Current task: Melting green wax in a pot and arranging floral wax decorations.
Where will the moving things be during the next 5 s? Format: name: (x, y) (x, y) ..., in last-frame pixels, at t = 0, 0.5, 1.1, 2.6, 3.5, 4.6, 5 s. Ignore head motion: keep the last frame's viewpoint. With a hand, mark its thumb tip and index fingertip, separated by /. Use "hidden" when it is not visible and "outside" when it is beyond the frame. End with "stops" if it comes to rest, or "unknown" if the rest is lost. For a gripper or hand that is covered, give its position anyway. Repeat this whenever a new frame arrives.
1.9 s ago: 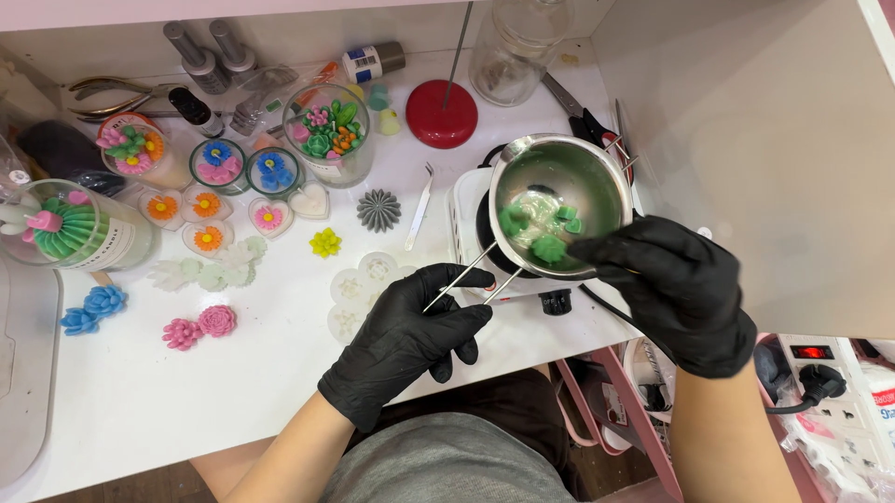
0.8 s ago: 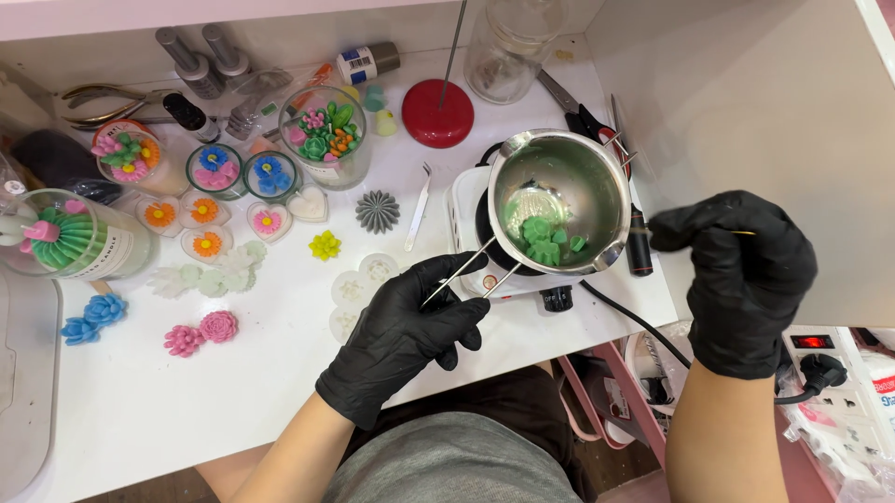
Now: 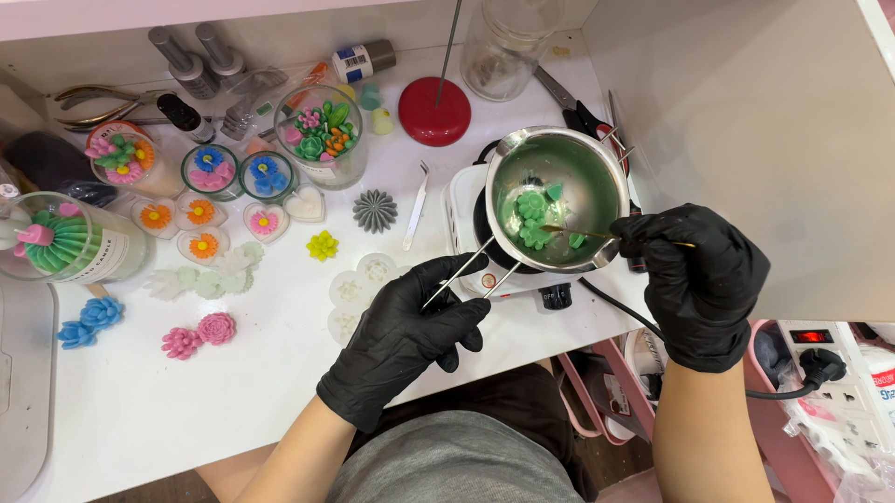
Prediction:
long thin gold spoon: (615, 236) (641, 202) (618, 205) (633, 209) (673, 195) (613, 228) (618, 198)
green wax succulent rosette: (534, 233) (536, 228) (508, 211) (524, 230) (522, 198) (536, 211) (541, 228)
round green wax flower: (531, 205) (532, 200) (529, 202) (503, 219) (543, 221) (512, 227) (513, 230)
left hand: (483, 307)/(482, 259) (483, 308)/(483, 261) (482, 309)/(484, 262) (483, 309)/(490, 269) stops
right hand: (648, 228)/(652, 236) (689, 189)/(677, 192) (691, 175)/(666, 186) (701, 173)/(673, 188) (746, 187)/(722, 190) (659, 209)/(651, 204) (668, 192)/(660, 189)

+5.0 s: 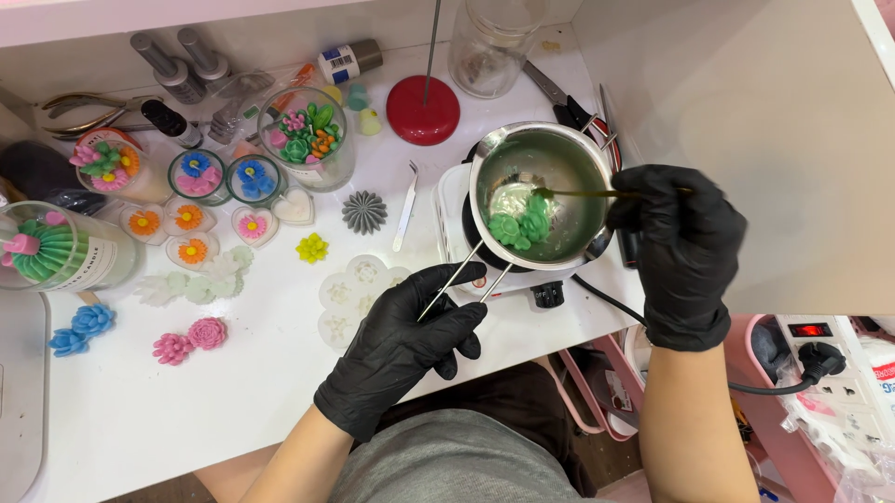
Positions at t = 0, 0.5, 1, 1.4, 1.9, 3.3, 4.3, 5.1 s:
long thin gold spoon: (610, 193) (599, 222) (609, 240) (571, 256) (616, 232) (607, 206) (590, 217) (586, 198)
green wax succulent rosette: (533, 225) (538, 213) (534, 218) (536, 216) (534, 224) (527, 231) (521, 230) (520, 239)
round green wax flower: (505, 228) (507, 224) (504, 208) (505, 200) (522, 194) (510, 208) (512, 202) (524, 191)
left hand: (478, 310)/(485, 275) (479, 313)/(487, 275) (479, 310)/(487, 275) (479, 311)/(487, 276) (480, 314)/(488, 276) (480, 312)/(489, 278) (480, 313)/(488, 277) (442, 306)/(470, 291)
right hand: (659, 186)/(652, 184) (652, 211)/(637, 214) (668, 215)/(655, 223) (619, 268)/(614, 267) (668, 241)/(670, 234) (677, 192)/(656, 198) (622, 213)/(627, 225) (608, 209)/(613, 199)

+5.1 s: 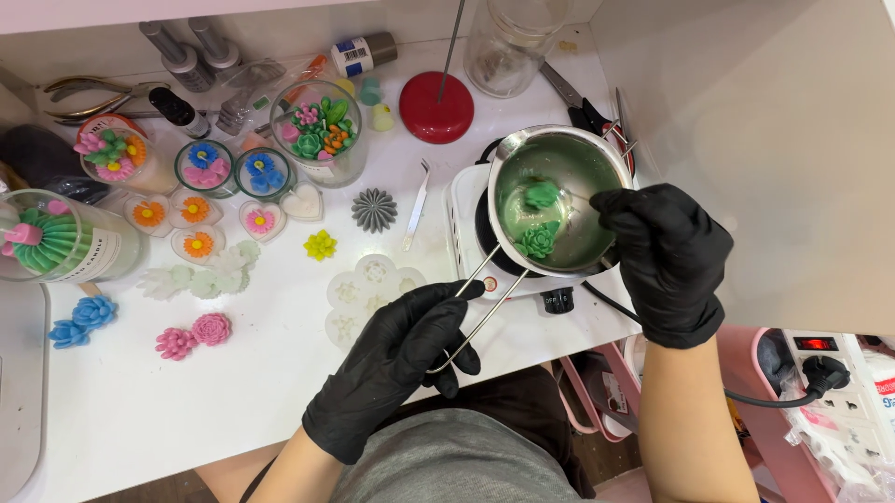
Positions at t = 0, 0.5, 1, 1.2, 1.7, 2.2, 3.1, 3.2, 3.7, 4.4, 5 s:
long thin gold spoon: (601, 203) (641, 217) (589, 194) (617, 172) (630, 167) (591, 192) (605, 182) (599, 186) (615, 178) (596, 191) (607, 173)
round green wax flower: (543, 194) (538, 208) (531, 212) (541, 210) stops
left hand: (453, 309)/(480, 293) (470, 314)/(489, 290) (482, 327)/(490, 290) (482, 327)/(490, 290) (484, 325)/(479, 248) (480, 324)/(476, 249) (481, 327)/(482, 251) (481, 327)/(482, 250) (475, 325)/(476, 249) (475, 323)/(477, 248) (472, 318)/(474, 243)
right hand: (623, 215)/(629, 205) (684, 209)/(698, 213) (640, 179)/(639, 173) (654, 174)/(652, 173) (683, 177)/(695, 174) (646, 193)/(650, 188) (662, 186)/(660, 178) (652, 187)/(650, 182) (675, 194)/(672, 188) (644, 197)/(645, 187) (678, 187)/(670, 181)

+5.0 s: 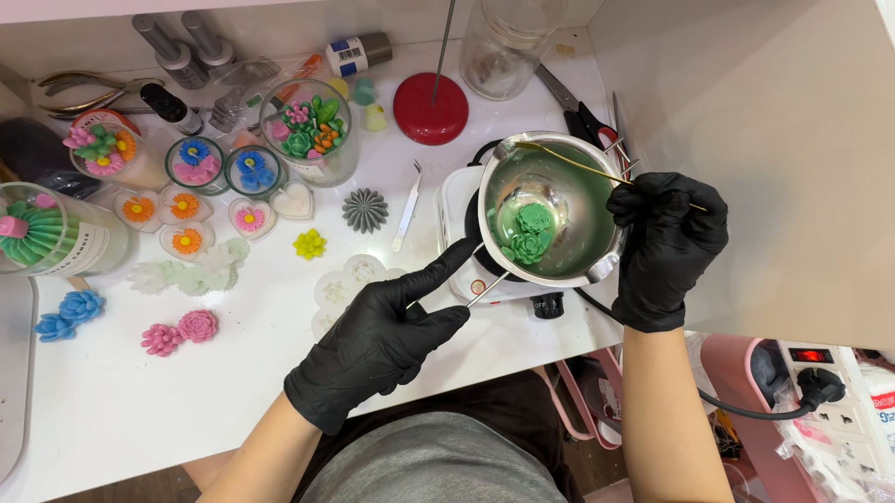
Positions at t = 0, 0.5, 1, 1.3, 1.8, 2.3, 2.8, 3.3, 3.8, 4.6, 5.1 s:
right hand: (680, 193)/(673, 186) (682, 185)/(675, 185) (692, 187)/(681, 184) (674, 186)/(665, 182) (692, 186)/(682, 184) (686, 180)/(678, 182) (689, 182)/(673, 183) (676, 177)/(668, 178) (689, 183)/(674, 184) (654, 190)/(652, 189) (672, 186)/(672, 182)

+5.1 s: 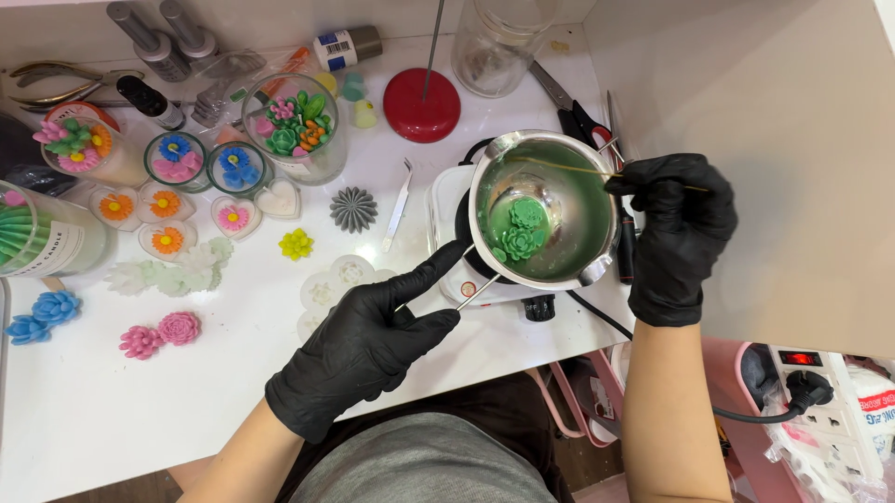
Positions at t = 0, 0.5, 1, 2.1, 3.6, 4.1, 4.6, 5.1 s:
long thin gold spoon: (607, 173) (598, 201) (586, 220) (623, 179) (618, 175) (612, 178) (606, 178) (604, 187)
right hand: (663, 183)/(663, 179) (651, 195)/(656, 192) (640, 210)/(640, 201) (701, 196)/(689, 189) (677, 189)/(679, 182) (671, 189)/(678, 178) (664, 187)/(664, 182) (664, 203)/(672, 192)

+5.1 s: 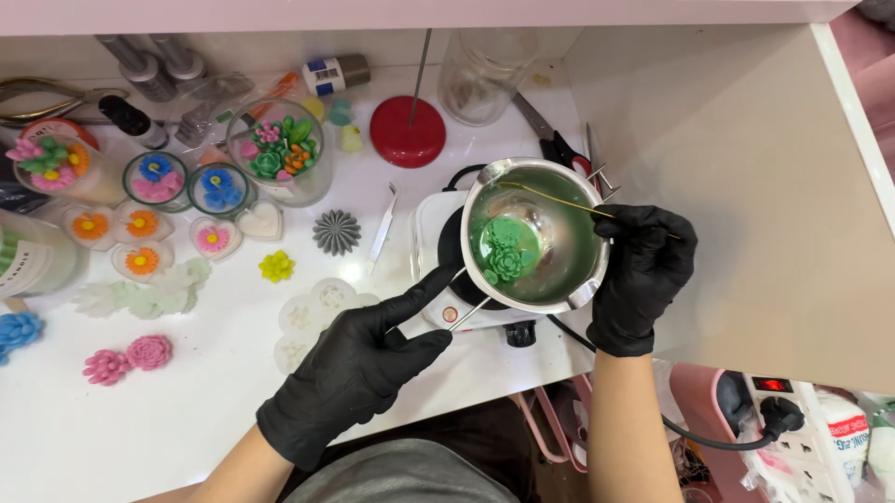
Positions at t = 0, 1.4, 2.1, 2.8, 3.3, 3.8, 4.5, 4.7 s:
long thin gold spoon: (587, 210) (597, 206) (576, 218) (575, 223) (585, 201) (567, 208) (589, 202) (564, 214)
right hand: (644, 226)/(652, 216) (638, 220)/(656, 217) (632, 228)/(636, 221) (623, 231)/(628, 222) (624, 208)/(646, 196) (597, 212)/(616, 195) (619, 209)/(634, 201) (600, 220)/(613, 205)

